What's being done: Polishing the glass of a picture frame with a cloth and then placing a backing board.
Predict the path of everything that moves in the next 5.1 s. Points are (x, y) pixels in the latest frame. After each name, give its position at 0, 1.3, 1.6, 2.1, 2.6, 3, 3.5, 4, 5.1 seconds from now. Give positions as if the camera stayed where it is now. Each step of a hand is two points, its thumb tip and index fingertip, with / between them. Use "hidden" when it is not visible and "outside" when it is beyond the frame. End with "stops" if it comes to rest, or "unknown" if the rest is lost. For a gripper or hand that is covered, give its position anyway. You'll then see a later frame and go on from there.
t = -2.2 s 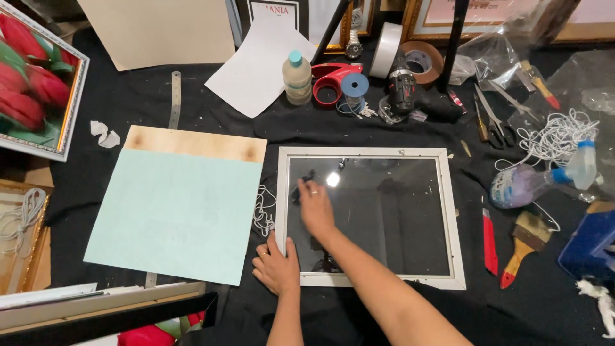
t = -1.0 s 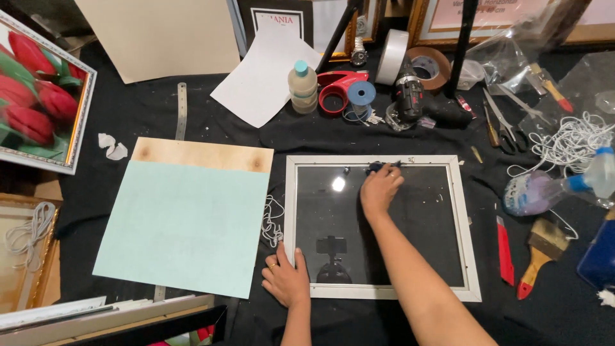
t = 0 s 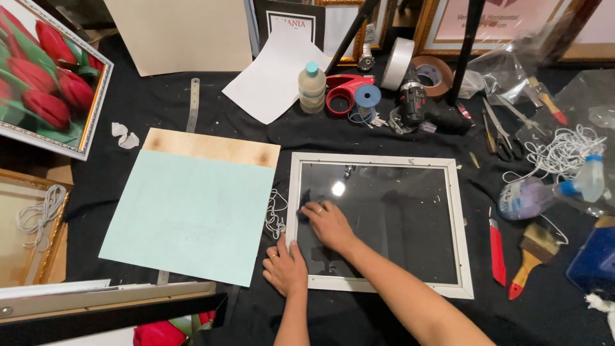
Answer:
dark navy polishing cloth: (306, 205) (352, 238) (369, 169) (381, 269) (403, 170) (401, 232) (417, 231) (425, 172) (331, 242)
right hand: (312, 219)/(303, 207) (367, 244)/(351, 237) (378, 174)/(368, 165) (391, 279)/(377, 270) (420, 176)/(405, 165) (414, 240)/(401, 233) (425, 238)/(415, 234) (439, 183)/(427, 169) (326, 255)/(334, 240)

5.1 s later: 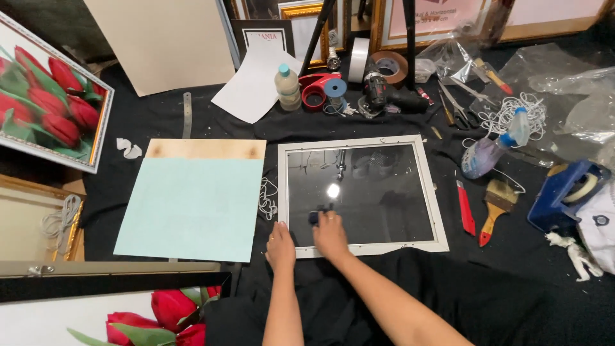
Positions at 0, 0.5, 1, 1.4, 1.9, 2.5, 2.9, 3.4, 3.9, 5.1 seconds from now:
dark navy polishing cloth: (318, 216) (306, 225) (333, 224) (419, 215) (309, 218) (334, 216) (411, 219) (295, 216) (352, 203) (417, 177)
left hand: (281, 223)/(278, 223) (315, 235)/(303, 219) (345, 236)/(334, 221) (425, 229)/(428, 217) (309, 222)/(310, 216) (347, 231)/(344, 220) (402, 237)/(412, 222) (297, 233)/(298, 223) (364, 222)/(361, 208) (421, 195)/(421, 177)
right hand: (315, 228)/(320, 214) (391, 215)/(388, 212) (437, 219)/(432, 212) (440, 228)/(443, 213) (432, 235)/(439, 214) (429, 238)/(436, 216) (428, 237)/(435, 216) (431, 237)/(438, 216) (431, 232)/(434, 219) (430, 215)/(437, 201)

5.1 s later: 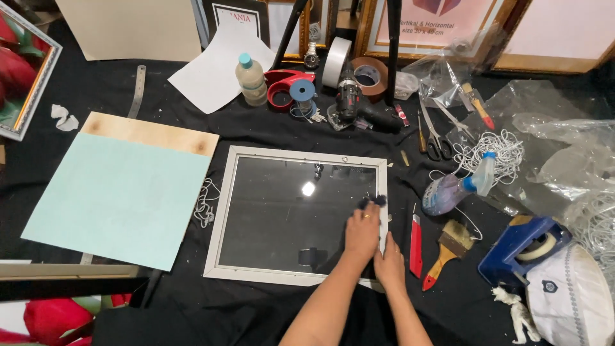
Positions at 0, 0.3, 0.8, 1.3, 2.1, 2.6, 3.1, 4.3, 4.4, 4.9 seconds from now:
dark navy polishing cloth: (372, 204) (333, 190) (243, 160) (330, 172) (233, 191) (367, 229) (231, 228) (350, 261) (350, 259) (242, 238)
left hand: (372, 224)/(376, 205) (330, 202)/(337, 182) (252, 176)/(250, 156) (334, 191)/(333, 168) (241, 211)/(236, 189) (361, 250)/(369, 230) (229, 246)/(234, 225) (217, 264)/(205, 253) (220, 256)/(213, 245) (216, 263)/(208, 249)
right hand: (378, 247)/(390, 232) (381, 248)/(391, 231) (380, 248)/(390, 232) (378, 250)/(389, 234) (380, 247)/(388, 230) (384, 251)/(385, 231) (380, 251)/(383, 231) (350, 256)/(356, 244) (350, 255)/(356, 245) (235, 249)/(241, 231)

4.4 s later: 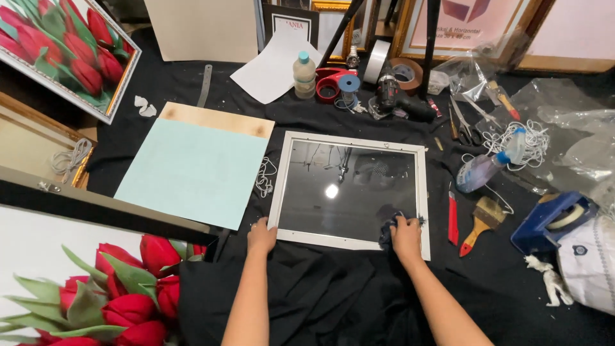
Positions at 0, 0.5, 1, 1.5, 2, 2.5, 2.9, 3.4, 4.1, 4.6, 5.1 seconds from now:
dark navy polishing cloth: (392, 231) (297, 208) (380, 219) (366, 213) (297, 201) (404, 197) (285, 190) (409, 178) (288, 178) (299, 149) (338, 151)
left hand: (275, 226)/(267, 218) (275, 228)/(267, 216) (276, 227)/(268, 215) (272, 222)/(268, 216) (271, 220)/(264, 205) (275, 215)/(272, 198) (274, 217)/(273, 199) (275, 214)/(269, 195) (277, 212)/(270, 196) stops
right hand: (393, 227)/(397, 218) (290, 217)/(296, 202) (383, 231)/(379, 219) (363, 226)/(367, 206) (305, 215)/(293, 200) (400, 205)/(404, 191) (291, 204)/(283, 195) (409, 187)/(412, 175) (293, 196)/(289, 179) (303, 157)/(296, 141) (345, 164)/(335, 148)

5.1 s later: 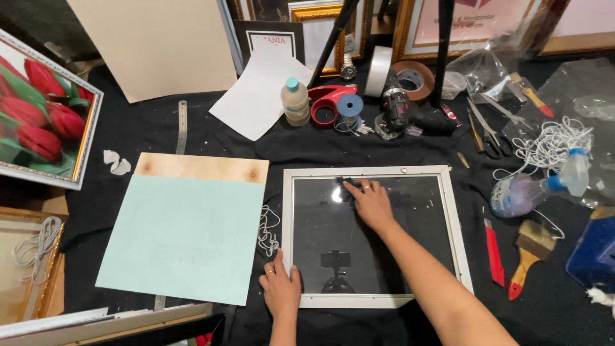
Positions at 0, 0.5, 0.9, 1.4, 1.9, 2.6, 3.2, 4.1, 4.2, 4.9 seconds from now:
dark navy polishing cloth: (349, 185) (434, 185) (414, 180) (310, 189) (299, 220) (441, 222) (294, 258) (397, 255) (364, 252) (311, 274)
left hand: (293, 267)/(278, 251) (293, 267)/(278, 251) (293, 268)/(279, 250) (293, 268)/(280, 251) (291, 268)/(278, 250) (290, 275)/(275, 259) (288, 283)/(280, 270) (290, 282)/(282, 274) stops
right hand: (359, 199)/(346, 183) (436, 194)/(440, 177) (407, 188)/(423, 179) (306, 201)/(310, 181) (299, 232)/(295, 215) (435, 232)/(445, 217) (303, 275)/(294, 260) (405, 265)/(399, 254) (371, 268)/(368, 258) (329, 283)/(323, 280)

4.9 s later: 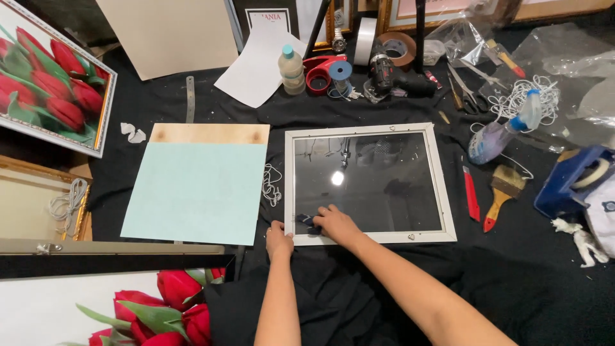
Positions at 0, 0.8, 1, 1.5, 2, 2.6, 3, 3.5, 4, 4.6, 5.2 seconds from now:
dark navy polishing cloth: (308, 222) (389, 213) (350, 215) (307, 216) (397, 215) (395, 202) (351, 208) (306, 213) (314, 217) (420, 210) (293, 207)
left hand: (290, 233)/(283, 228) (291, 234)/(283, 227) (292, 235)/(284, 228) (290, 234)/(282, 227) (290, 232)/(282, 225) (289, 231)/(281, 226) (290, 234)/(282, 227) (289, 234)/(282, 228) (289, 234)/(282, 228) (288, 233)/(281, 227) (289, 226)/(280, 216)
right hand: (325, 229)/(319, 226) (398, 223)/(393, 207) (358, 223)/(353, 211) (309, 222)/(306, 219) (400, 217)/(395, 211) (391, 214)/(399, 200) (350, 218)/(352, 209) (311, 222)/(312, 218) (320, 224)/(322, 227) (429, 231)/(418, 213) (297, 222)/(290, 208)

